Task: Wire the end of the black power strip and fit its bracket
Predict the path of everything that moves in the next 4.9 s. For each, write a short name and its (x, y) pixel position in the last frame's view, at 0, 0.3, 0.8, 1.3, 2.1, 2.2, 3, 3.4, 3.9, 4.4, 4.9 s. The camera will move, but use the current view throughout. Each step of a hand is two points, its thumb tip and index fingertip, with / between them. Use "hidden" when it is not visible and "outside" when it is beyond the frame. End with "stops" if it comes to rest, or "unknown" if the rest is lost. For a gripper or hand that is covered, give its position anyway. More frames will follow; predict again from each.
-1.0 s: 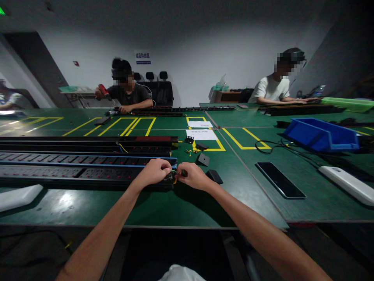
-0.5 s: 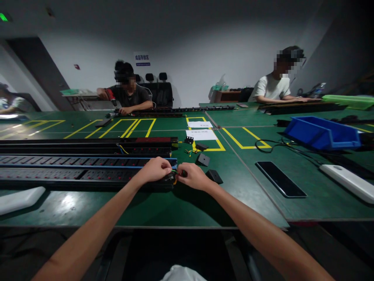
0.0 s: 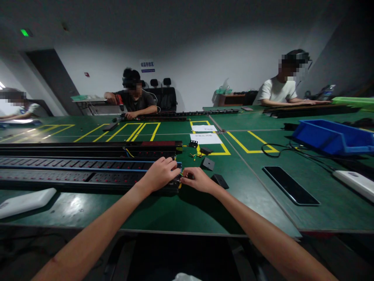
right hand: (181, 179)/(186, 181) (181, 179)/(186, 181) (181, 180)/(186, 181) (182, 175)/(183, 177) (183, 177)/(185, 179) (183, 177)/(185, 179) (183, 178)/(186, 181) (182, 178)/(185, 182) (182, 177)/(185, 181) (181, 177)/(183, 181) (191, 173)/(191, 176)

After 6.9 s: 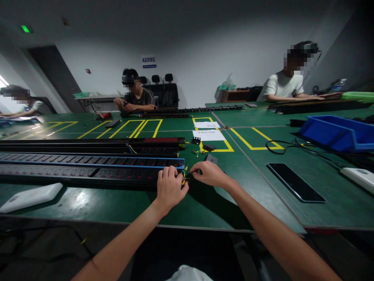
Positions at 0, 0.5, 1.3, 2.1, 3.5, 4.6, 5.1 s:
left hand: (186, 182)/(181, 182) (184, 181)/(182, 181) (184, 182)/(182, 182) (180, 186)/(178, 182) (181, 197)/(181, 202) stops
right hand: (196, 174)/(191, 175) (195, 181)/(192, 181) (189, 180)/(192, 180) (192, 182)/(198, 183) (186, 180)/(190, 182) (184, 172)/(187, 179) (188, 168)/(193, 176)

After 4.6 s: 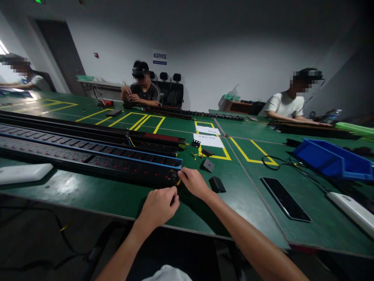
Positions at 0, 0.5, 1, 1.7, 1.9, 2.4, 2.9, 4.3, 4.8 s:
right hand: (180, 172)/(182, 180) (185, 168)/(189, 177) (186, 179)/(189, 184) (184, 180)/(186, 183) (184, 180)/(186, 183) (185, 182)/(187, 180) (185, 182)/(187, 179) (188, 182)/(188, 176) (208, 160)/(206, 161)

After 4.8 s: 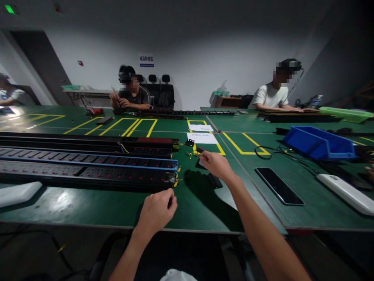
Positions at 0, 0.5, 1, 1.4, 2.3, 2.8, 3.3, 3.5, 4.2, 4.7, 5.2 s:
right hand: (202, 158)/(201, 159) (207, 164)/(209, 163) (204, 164)/(209, 161) (202, 167)/(205, 158) (200, 175)/(205, 178) (197, 182)/(199, 181) (190, 164)/(195, 169) (190, 165)/(194, 169) (187, 167)/(191, 170) (183, 166)/(190, 175) (196, 151)/(200, 164)

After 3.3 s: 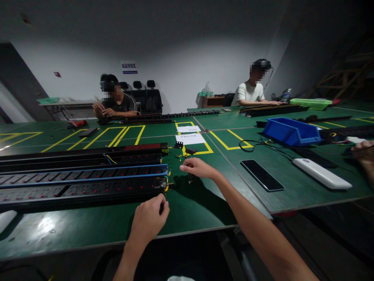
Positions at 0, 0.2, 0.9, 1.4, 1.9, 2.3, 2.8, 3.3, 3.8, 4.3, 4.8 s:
right hand: (180, 167)/(185, 171) (180, 168)/(185, 172) (178, 171)/(182, 173) (173, 171)/(181, 178) (185, 153)/(190, 166) (178, 162)/(188, 173) (179, 161)/(189, 171) (185, 154)/(192, 167) (181, 160)/(189, 172) (189, 151)/(191, 167) (181, 159)/(187, 173)

